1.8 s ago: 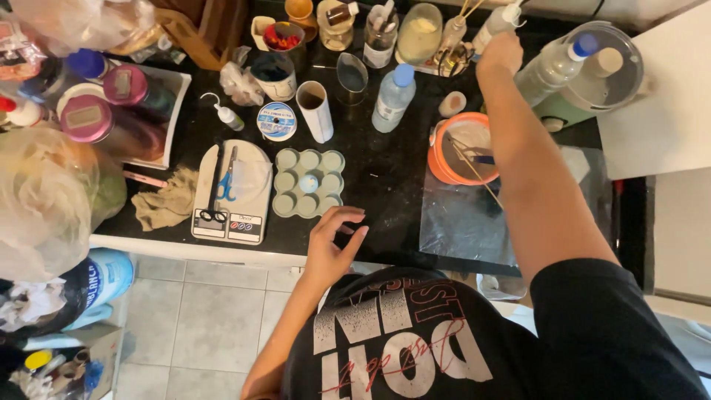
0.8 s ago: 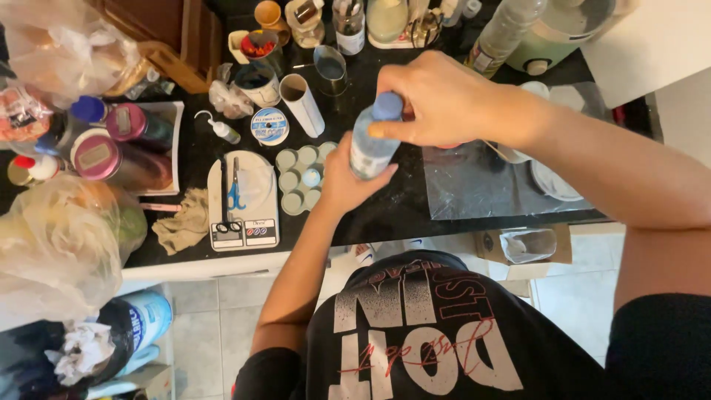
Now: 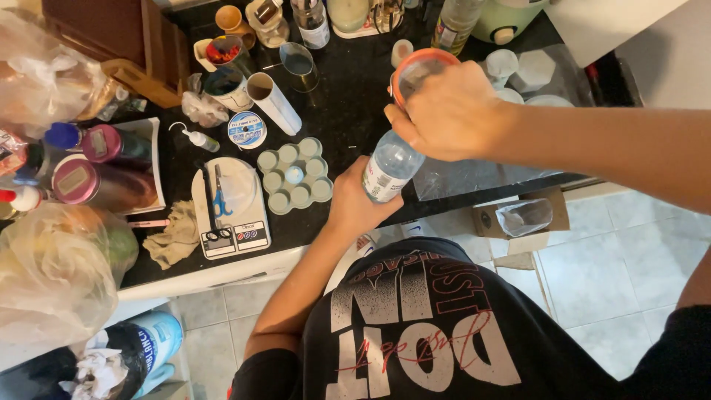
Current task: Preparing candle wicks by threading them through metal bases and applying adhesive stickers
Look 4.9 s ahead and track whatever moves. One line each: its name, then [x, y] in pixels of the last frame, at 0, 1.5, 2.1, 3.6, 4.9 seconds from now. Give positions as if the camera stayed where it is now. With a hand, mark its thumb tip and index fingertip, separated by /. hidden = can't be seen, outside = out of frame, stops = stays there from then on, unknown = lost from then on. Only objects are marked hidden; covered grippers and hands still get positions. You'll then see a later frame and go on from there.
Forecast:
clear water bottle with light blue cap: [392, 164] [348, 42] stops
translucent silicone candle mold: [402, 52] [399, 52] [395, 25] [369, 162] [367, 171]
left hand: [395, 192]/[380, 169] [312, 207]/[306, 199] [331, 199]/[328, 193] [367, 170]/[355, 155] [358, 175]/[355, 169]
right hand: [388, 111]/[434, 111] [407, 52]/[407, 40] [397, 35]/[400, 4] [374, 150]/[372, 142] [368, 150]/[371, 156]

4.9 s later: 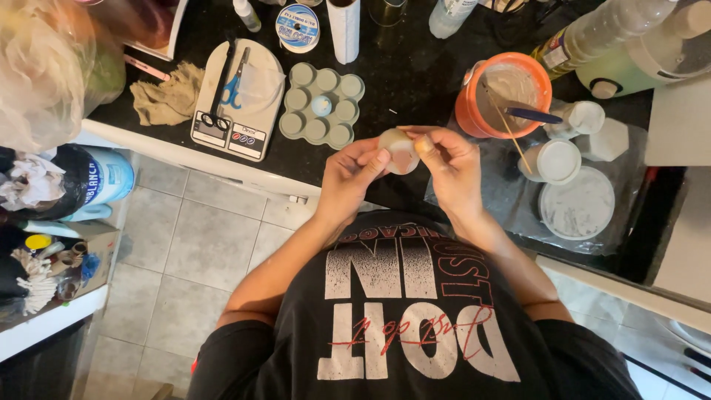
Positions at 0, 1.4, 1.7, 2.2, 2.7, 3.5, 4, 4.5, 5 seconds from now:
translucent silicone candle mold: [398, 152] [425, 163] [450, 174] [455, 176] stops
left hand: [388, 152]/[387, 142] [431, 172]/[428, 149] [463, 181]/[459, 163] [468, 181]/[467, 166] [471, 183]/[472, 167] [464, 184]/[469, 166] [463, 183]/[473, 166] stops
right hand: [414, 136]/[412, 143] [434, 184]/[447, 165] [452, 185]/[465, 172] [458, 184]/[466, 173] [460, 186]/[467, 176] [466, 189]/[476, 178] [465, 189]/[474, 178] stops

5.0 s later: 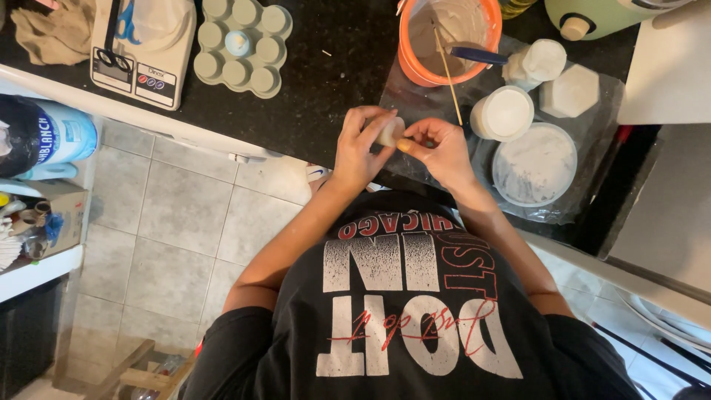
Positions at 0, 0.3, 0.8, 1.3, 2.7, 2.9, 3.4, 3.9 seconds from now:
translucent silicone candle mold: [390, 131] [387, 128] [388, 138] [388, 141] [386, 144] stops
left hand: [395, 134]/[396, 112] [401, 133]/[392, 108] [395, 145]/[392, 120] [397, 150]/[392, 117] [397, 155]/[392, 121] [398, 159]/[396, 123] [399, 163]/[401, 127] [396, 160]/[394, 123]
right hand: [398, 144]/[406, 133] [415, 129]/[417, 136] [411, 134]/[394, 120] [428, 144]/[408, 128] [411, 148]/[406, 145] [420, 140]/[415, 136] [405, 133]/[406, 128] [406, 141]/[407, 138]

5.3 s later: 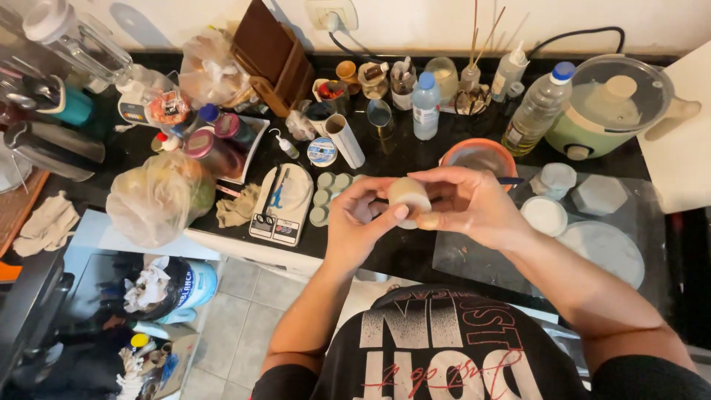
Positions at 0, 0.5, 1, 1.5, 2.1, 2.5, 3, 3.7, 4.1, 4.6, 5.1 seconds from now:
translucent silicone candle mold: [408, 201] [379, 205] [383, 206] [377, 225] [376, 223] [381, 233] [380, 230] [382, 222] [383, 229] [381, 234] [391, 229]
left hand: [409, 211]/[397, 181] [364, 205]/[363, 185] [373, 218]/[376, 205] [357, 235]/[367, 217] [346, 223]/[361, 228] [378, 252]/[362, 216] [363, 239]/[376, 242] [360, 235]/[368, 232] [362, 240]/[372, 226] [373, 241]/[368, 222] [344, 236]/[347, 208]
right hand: [420, 227]/[414, 179] [394, 217]/[386, 178] [400, 203]/[387, 181] [397, 234]/[390, 229] [399, 226]/[397, 228] [389, 231]/[386, 213] [394, 223]/[389, 224] [406, 227]/[394, 215] [404, 238]/[389, 231] [406, 231]/[387, 230] [405, 233]/[403, 204]

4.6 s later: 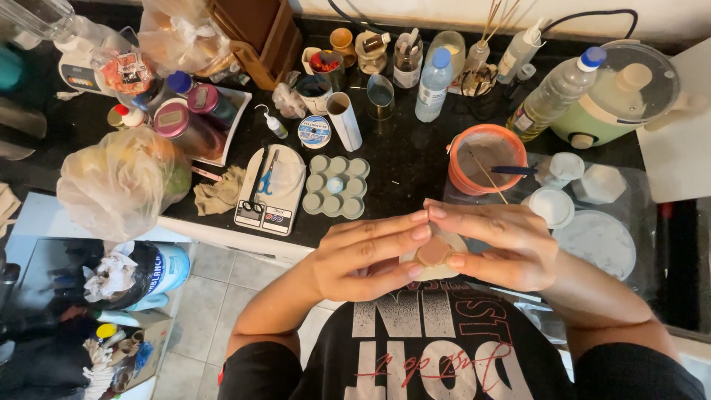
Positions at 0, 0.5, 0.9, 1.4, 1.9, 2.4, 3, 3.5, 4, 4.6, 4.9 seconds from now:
translucent silicone candle mold: [434, 253] [431, 240] [429, 250] [425, 241] [427, 252] [425, 274] [429, 296] [435, 322] [434, 325] [438, 337] [440, 341]
left hand: [422, 260]/[425, 243] [390, 256]/[389, 220] [404, 252]/[423, 233] [420, 266]/[421, 219] [413, 277]/[416, 253] [412, 291]/[410, 276] [403, 311]/[392, 313] [407, 333]/[383, 334] [405, 319]/[397, 317] [398, 311]/[394, 333] [409, 347]/[397, 328]
right hand: [462, 249]/[440, 248] [446, 243]/[449, 213] [443, 259]/[445, 237] [433, 257]/[436, 214] [449, 266]/[448, 248] [448, 289]/[444, 276] [460, 310]/[460, 305] [475, 344]/[454, 329] [464, 328]/[475, 322] [480, 314]/[478, 336] [481, 365]/[489, 344]

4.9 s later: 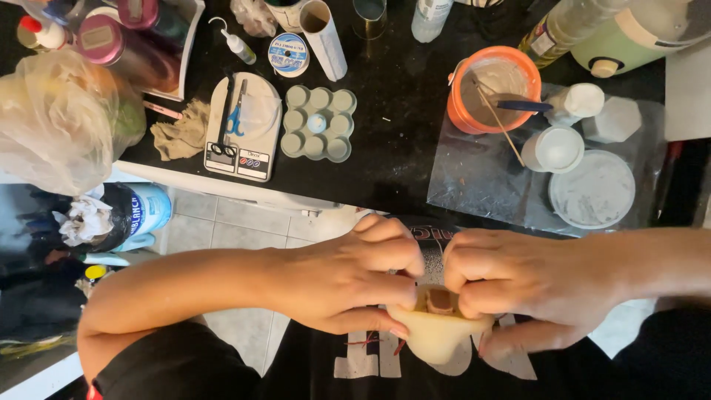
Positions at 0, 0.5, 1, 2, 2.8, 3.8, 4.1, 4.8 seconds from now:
translucent silicone candle mold: [440, 323] [440, 311] [407, 209] [403, 204] [403, 206] [397, 159] stops
left hand: [406, 335]/[391, 308] [401, 310]/[382, 298] [405, 234]/[390, 205] [402, 219]/[389, 205] [403, 220]/[388, 209] [395, 174]/[380, 163] stops
right hand: [486, 352]/[492, 320] [479, 319]/[486, 299] [426, 201]/[428, 201] [407, 219]/[413, 199] [407, 222]/[414, 203] [403, 176]/[410, 160] stops

